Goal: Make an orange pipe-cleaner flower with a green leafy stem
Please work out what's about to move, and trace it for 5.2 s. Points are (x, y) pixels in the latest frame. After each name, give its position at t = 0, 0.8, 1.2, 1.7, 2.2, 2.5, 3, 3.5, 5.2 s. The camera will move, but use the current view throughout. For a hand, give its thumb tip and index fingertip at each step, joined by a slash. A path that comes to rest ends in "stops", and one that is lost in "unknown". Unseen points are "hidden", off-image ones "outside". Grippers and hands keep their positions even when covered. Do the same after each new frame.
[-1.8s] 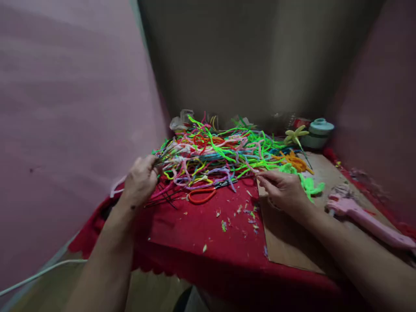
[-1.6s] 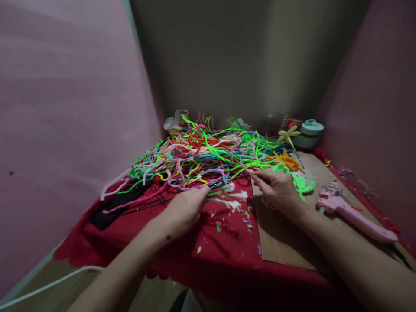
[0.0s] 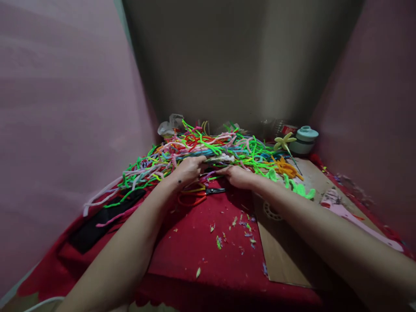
bunch of white-tipped wire stems: (213, 160) (209, 178) (221, 177) stops
long green pipe cleaner: (208, 146) (208, 146) (208, 146) (212, 145) (233, 159) (265, 194) (263, 209) (232, 186) (226, 125)
left hand: (205, 168)/(205, 172) (199, 181)/(202, 182) (203, 169)/(201, 170) (213, 154)/(213, 157) (229, 176)/(240, 170) (263, 220)/(271, 215) (282, 255)/(297, 262) (220, 163)/(223, 163) (185, 125)/(178, 121)
right hand: (227, 179)/(215, 178) (235, 193)/(223, 196) (237, 195)/(227, 195) (237, 198)/(225, 194) (238, 191)/(231, 194) (258, 164)/(246, 163) (264, 159)/(263, 157) (264, 160)/(258, 157) (235, 197)/(228, 199)

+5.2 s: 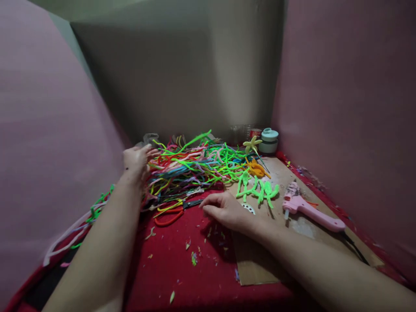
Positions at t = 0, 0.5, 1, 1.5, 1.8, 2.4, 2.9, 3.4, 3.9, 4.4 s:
thin wooden stick: hidden hidden hidden (176, 213) (185, 214) (194, 210) (188, 215) (188, 215) (188, 215) hidden
wire stem with white stamens: hidden hidden hidden hidden hidden hidden hidden hidden (191, 180) (210, 191)
left hand: (152, 147)/(143, 145) (185, 197)/(187, 200) (179, 201)/(183, 203) (189, 192)/(187, 196) (187, 188)/(184, 191) (197, 208)/(199, 212) (182, 195)/(185, 196) (184, 195)/(185, 200) (187, 190)/(188, 192) (207, 201)/(204, 208)
right hand: (205, 210)/(199, 213) (202, 230)/(196, 237) (201, 231)/(195, 236) (202, 226)/(195, 232) (201, 215)/(198, 222) (203, 221)/(196, 226) (201, 223)/(197, 229) (201, 223)/(195, 228) (201, 222)/(196, 228) (205, 195)/(204, 196)

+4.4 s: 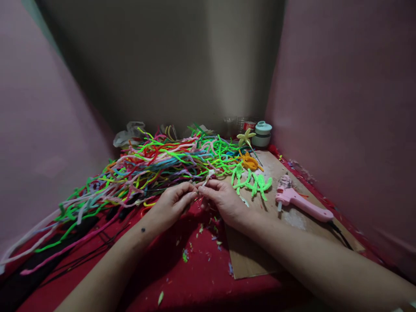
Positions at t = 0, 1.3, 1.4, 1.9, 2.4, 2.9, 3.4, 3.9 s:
wire stem with white stamens: (203, 185) (207, 187) (205, 187) (203, 178) (199, 167) (203, 174) (205, 174) (201, 170)
left hand: (200, 194)/(196, 202) (198, 200)/(205, 198) (198, 197)/(203, 198) (206, 185)/(207, 192) (205, 175)/(202, 182) (205, 182)/(205, 189) (206, 183)/(203, 192) (204, 179)/(202, 189)
right hand: (198, 188)/(196, 189) (208, 175)/(206, 183) (207, 175)/(203, 182) (204, 184)/(202, 176) (260, 182)/(250, 179) (249, 185)/(238, 185) (254, 186)/(247, 192) (249, 171)/(246, 175)

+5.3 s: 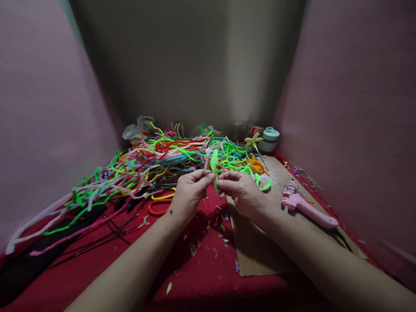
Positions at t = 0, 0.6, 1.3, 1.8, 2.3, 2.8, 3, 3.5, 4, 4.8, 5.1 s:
pink hot glue gun: hidden hidden hidden (295, 197) (297, 199) (313, 179) (296, 155) (310, 137) (301, 158) (292, 163) (294, 161)
wire stem with white stamens: (206, 168) (219, 175) (219, 172) (213, 167) (207, 164) (208, 163) (201, 160) (206, 163) (212, 168) (213, 170) (220, 173)
green pipe-cleaner leaf: (214, 162) (229, 169) (231, 175) (224, 165) (222, 162) (222, 159) (218, 156) (223, 163) (229, 170) (231, 172) (237, 174)
left hand: (218, 176)/(215, 182) (226, 184)/(224, 188) (225, 187)/(223, 190) (222, 179)/(216, 182) (218, 179)/(213, 177) (219, 176)/(213, 176) (214, 172)/(208, 172) (217, 177)/(213, 177) (221, 180)/(218, 181) (223, 184)/(219, 184) (227, 187)/(225, 187)
right hand: (217, 183)/(220, 181) (229, 176)/(231, 178) (227, 177)/(229, 177) (287, 192)/(277, 182) (302, 207)/(296, 184) (303, 191)/(301, 192) (291, 165)/(284, 163) (304, 146)/(289, 148) (288, 169)/(292, 175) (280, 175)/(285, 178) (282, 173)/(287, 175)

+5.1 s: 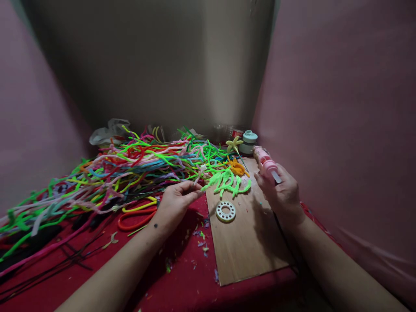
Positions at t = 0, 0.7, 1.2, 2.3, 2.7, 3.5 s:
wire stem with white stamens: (197, 179) (212, 177) (205, 178) (207, 182) (206, 181) (199, 176)
green pipe-cleaner leaf: (215, 179) (226, 176) (220, 176) (222, 178) (221, 176) (216, 174)
left hand: (205, 193)/(204, 193) (220, 188)/(217, 188) (214, 189)/(210, 190) (215, 195)/(211, 197) (217, 195)/(210, 196) (212, 190)/(206, 190)

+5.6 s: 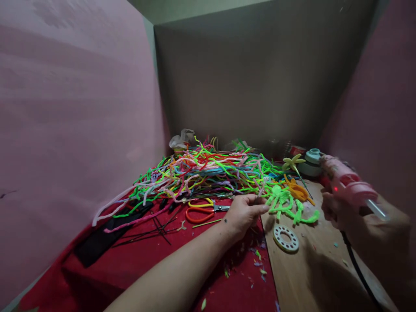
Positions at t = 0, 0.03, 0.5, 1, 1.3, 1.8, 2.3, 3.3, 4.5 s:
pink hot glue gun: hidden hidden (345, 188) (355, 193) (375, 197) (370, 199) (364, 200) (367, 198) (401, 227)
wire stem with white stamens: (261, 195) (262, 195) (261, 194) (263, 195) (268, 196) (270, 197) (271, 199) (282, 199) (308, 154)
green pipe-cleaner leaf: (276, 192) (277, 192) (280, 193) (285, 194) (291, 196) (296, 197) (297, 198) (298, 200) (304, 194)
orange pipe-cleaner petal: hidden hidden hidden hidden hidden hidden hidden (309, 187) (329, 160)
left hand: (275, 208)/(267, 206) (275, 208)/(268, 206) (275, 208)/(268, 209) (278, 209)/(270, 211) (279, 211)/(277, 211) (282, 212)/(278, 213) (283, 213)/(276, 214) (286, 212)/(285, 210) (321, 164)/(308, 163)

